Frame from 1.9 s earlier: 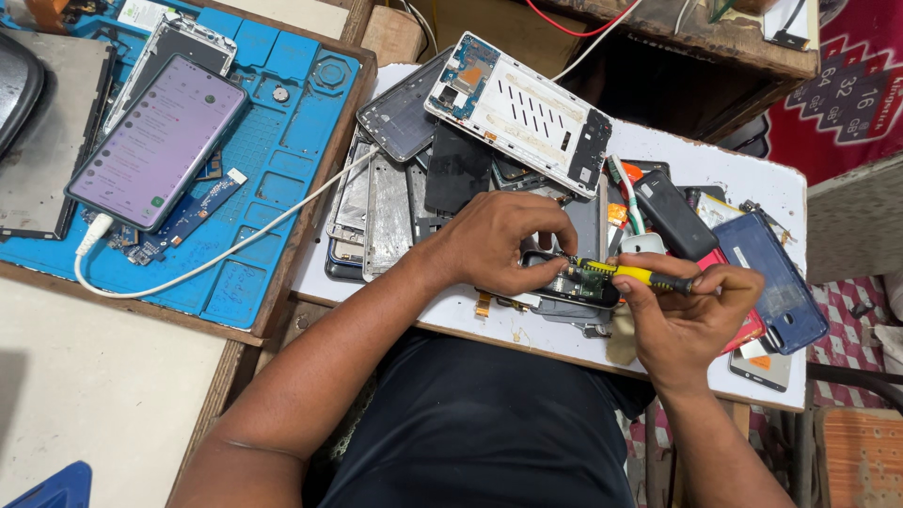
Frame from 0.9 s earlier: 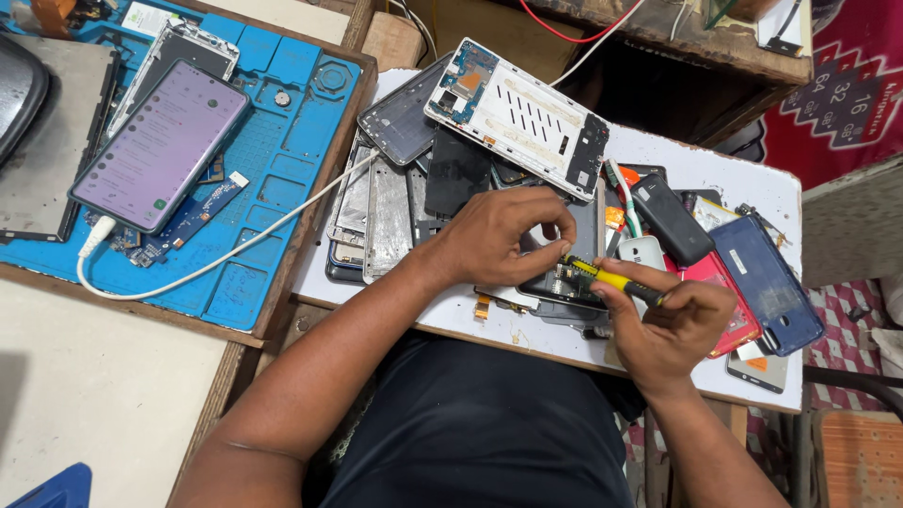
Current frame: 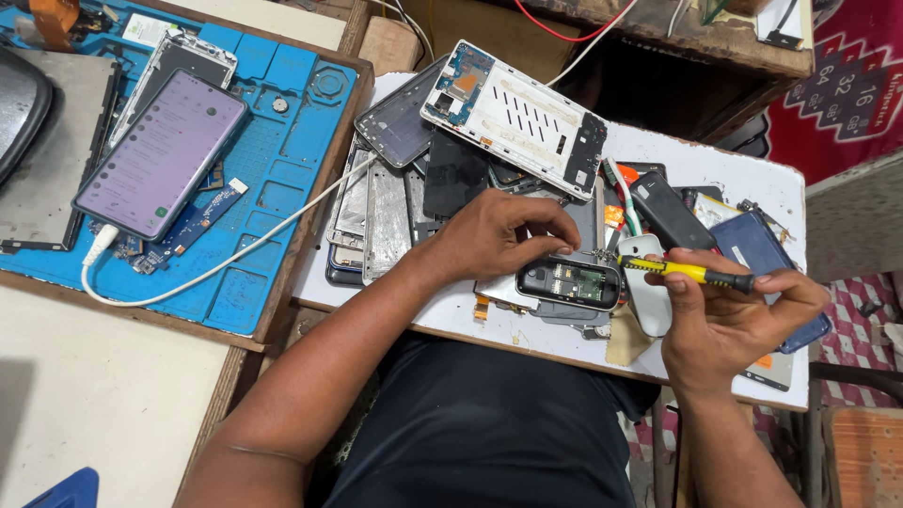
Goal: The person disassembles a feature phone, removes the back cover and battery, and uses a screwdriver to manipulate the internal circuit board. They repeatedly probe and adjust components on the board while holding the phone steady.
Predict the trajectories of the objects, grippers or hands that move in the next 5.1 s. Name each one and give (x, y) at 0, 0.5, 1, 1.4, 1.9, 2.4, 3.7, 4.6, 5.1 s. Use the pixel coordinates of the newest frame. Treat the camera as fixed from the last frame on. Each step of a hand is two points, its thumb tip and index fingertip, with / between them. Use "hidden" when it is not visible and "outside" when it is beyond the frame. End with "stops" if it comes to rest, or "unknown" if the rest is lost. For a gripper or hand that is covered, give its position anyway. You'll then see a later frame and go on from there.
yellow and black screwdriver: (680, 271) (679, 273) (674, 275) (706, 277) (718, 282) (692, 287) (672, 282) (652, 248) (642, 254)
left hand: (566, 251)/(573, 240) (565, 254)/(574, 241) (568, 256)/(575, 241) (561, 317)/(580, 246) (544, 300)/(583, 257) (554, 309)/(590, 249) (552, 308)/(595, 253) (550, 303)/(593, 234) (549, 305)/(591, 234)
right hand: (681, 271)/(748, 288) (675, 275)/(743, 291) (667, 278)/(737, 296) (703, 272)/(779, 294) (717, 279)/(793, 298) (684, 290)/(769, 298) (646, 296)/(733, 292) (610, 263)/(681, 249) (616, 253)/(684, 238)

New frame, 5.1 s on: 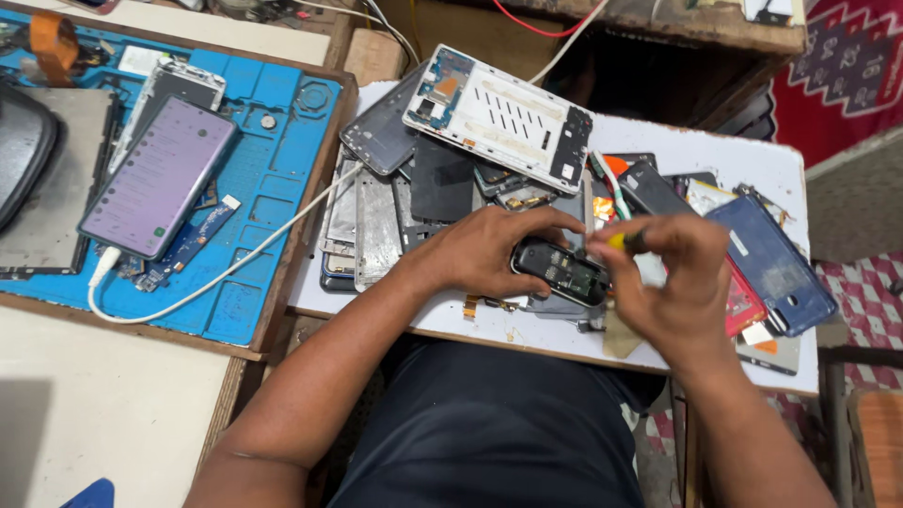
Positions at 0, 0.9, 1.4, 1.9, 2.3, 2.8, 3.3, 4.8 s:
yellow and black screwdriver: (621, 240) (619, 243) (616, 247) (625, 246) (654, 233) (633, 239) stops
left hand: (541, 298)/(576, 226) (544, 300)/(586, 220) (545, 305)/(582, 227) (544, 304)/(578, 233) (556, 298)/(560, 247) (554, 269)/(552, 249) (556, 259)/(560, 244) (553, 248)/(556, 239)
right hand: (597, 242)/(658, 221) (604, 252)/(660, 231) (597, 258)/(656, 241) (609, 253)/(671, 242) (656, 232)/(723, 233) (634, 239)/(700, 237) stops

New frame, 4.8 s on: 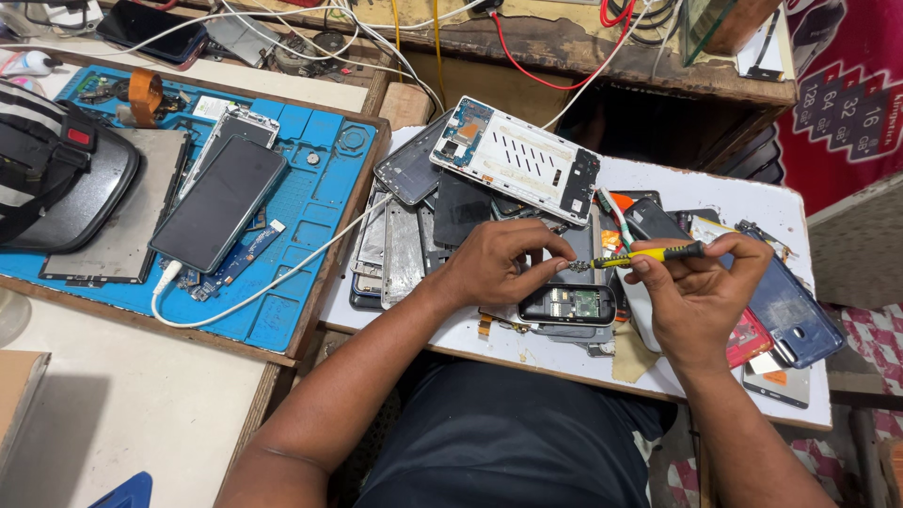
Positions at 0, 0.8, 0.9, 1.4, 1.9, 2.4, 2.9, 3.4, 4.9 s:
yellow and black screwdriver: (643, 255) (640, 256) (639, 256) (640, 253) (635, 252) (630, 257) (627, 255) (622, 258) (647, 254)
left hand: (563, 266)/(566, 258) (559, 260)/(559, 256) (561, 259)/(560, 254) (566, 276)/(577, 255) (565, 267)/(568, 258) (565, 272)/(564, 258) (561, 263)/(562, 257) (557, 259)/(556, 256) (549, 234)/(551, 234)
right hand: (645, 258)/(706, 256) (643, 260)/(699, 255) (641, 261)/(697, 255) (644, 252)/(698, 242) (647, 249)/(695, 242) (641, 253)/(691, 245) (636, 256)/(686, 246) (634, 257)/(682, 247) (653, 263)/(714, 267)

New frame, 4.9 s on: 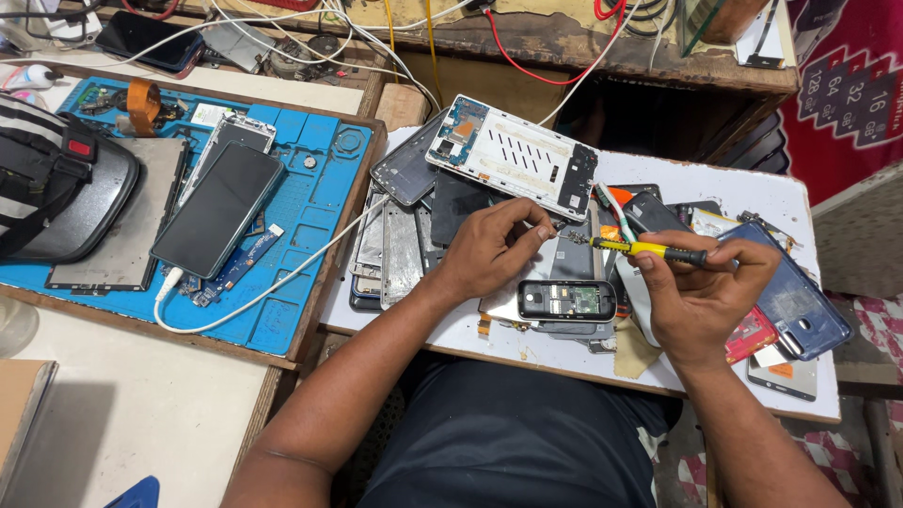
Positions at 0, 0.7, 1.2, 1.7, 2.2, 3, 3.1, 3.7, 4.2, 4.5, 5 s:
yellow and black screwdriver: (642, 248) (641, 249) (640, 249) (641, 249) (641, 249) (651, 247) (673, 238) (679, 253) (679, 260) (680, 259) (660, 265)
black feature phone with exposed circuit board: (567, 299) (567, 299) (567, 299) (567, 299) (567, 299) (567, 299) (567, 299) (568, 281) (570, 271) (577, 266) (576, 265)
left hand: (543, 230)/(545, 230) (544, 231)/(545, 230) (545, 231)/(544, 232) (546, 231)/(545, 232) (546, 233)/(544, 233) (552, 240)/(555, 228) (566, 281)/(558, 246) (546, 301)/(570, 259) (556, 298)/(583, 239) (553, 288)/(590, 221) (557, 289)/(586, 225)
right hand: (648, 256)/(709, 260) (648, 255)/(709, 258) (650, 255)/(709, 258) (648, 257)/(708, 258) (649, 257)/(707, 258) (658, 251)/(720, 251) (680, 240)/(747, 243) (686, 248)/(751, 236) (678, 262)/(752, 247) (677, 261)/(754, 252) (649, 274)/(733, 261)

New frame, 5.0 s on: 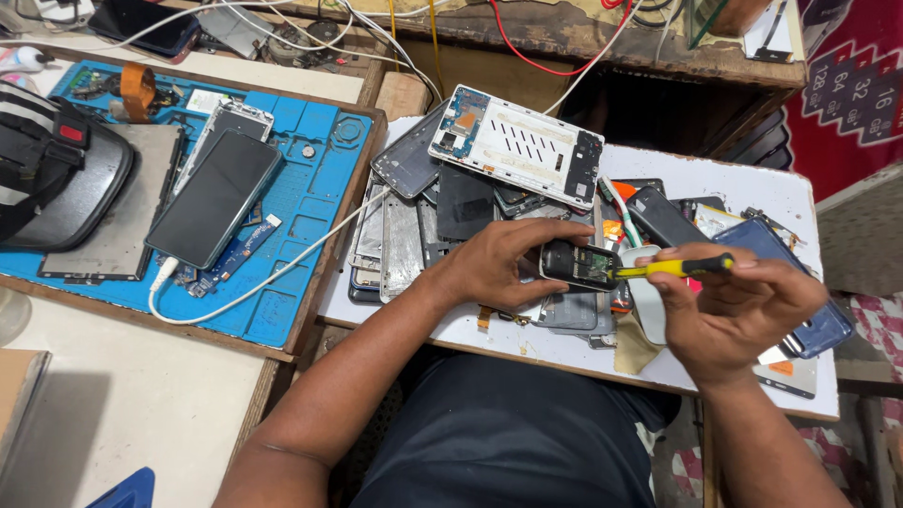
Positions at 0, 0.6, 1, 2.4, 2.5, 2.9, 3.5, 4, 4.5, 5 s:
yellow and black screwdriver: (666, 268) (630, 267) (630, 261) (626, 258) (620, 261) (638, 262) (621, 260) (647, 241) (645, 244) (641, 249)
left hand: (560, 289)/(592, 225) (557, 294)/(587, 234) (556, 293)/(587, 236) (559, 290)/(584, 237) (556, 288)/(583, 237) (557, 290)/(582, 238) (544, 224)/(564, 217) (556, 262)/(560, 252) (555, 260)/(557, 249) (555, 262)/(551, 250)
right hand: (654, 276)/(742, 266) (621, 276)/(701, 264) (622, 269)/(696, 260) (658, 261)/(704, 254) (651, 264)/(695, 256) (638, 263)/(703, 257) (628, 265)/(689, 257) (657, 245)/(716, 237) (655, 248)/(714, 241) (651, 254)/(707, 251)

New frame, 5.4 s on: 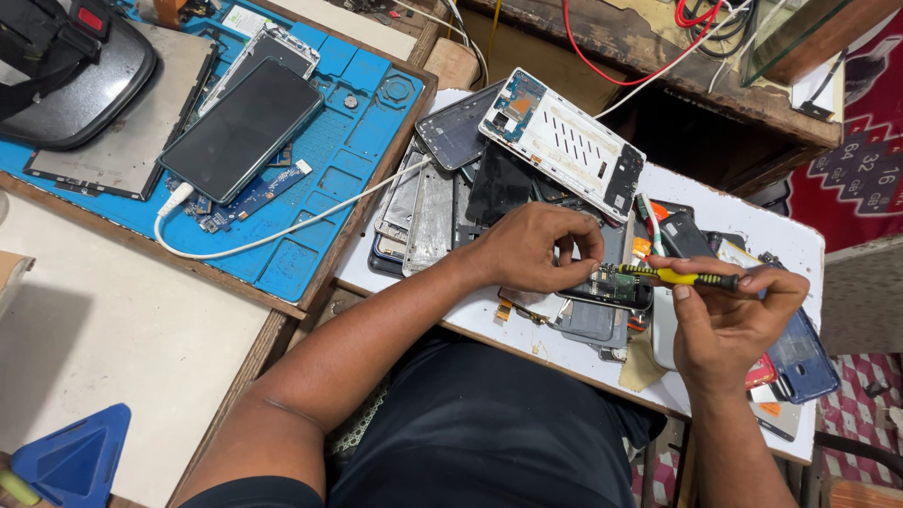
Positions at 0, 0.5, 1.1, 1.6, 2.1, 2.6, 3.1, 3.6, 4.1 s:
yellow and black screwdriver: (673, 277) (666, 281) (697, 274) (685, 273) (684, 273) (698, 275) (704, 271) (697, 272) (684, 277)
right hand: (682, 280)/(738, 290) (676, 287)/(732, 296) (704, 280)/(766, 290) (696, 277)/(752, 285) (694, 279)/(751, 289) (705, 280)/(767, 289) (712, 278)/(776, 287) (707, 280)/(766, 289) (695, 284)/(754, 295)

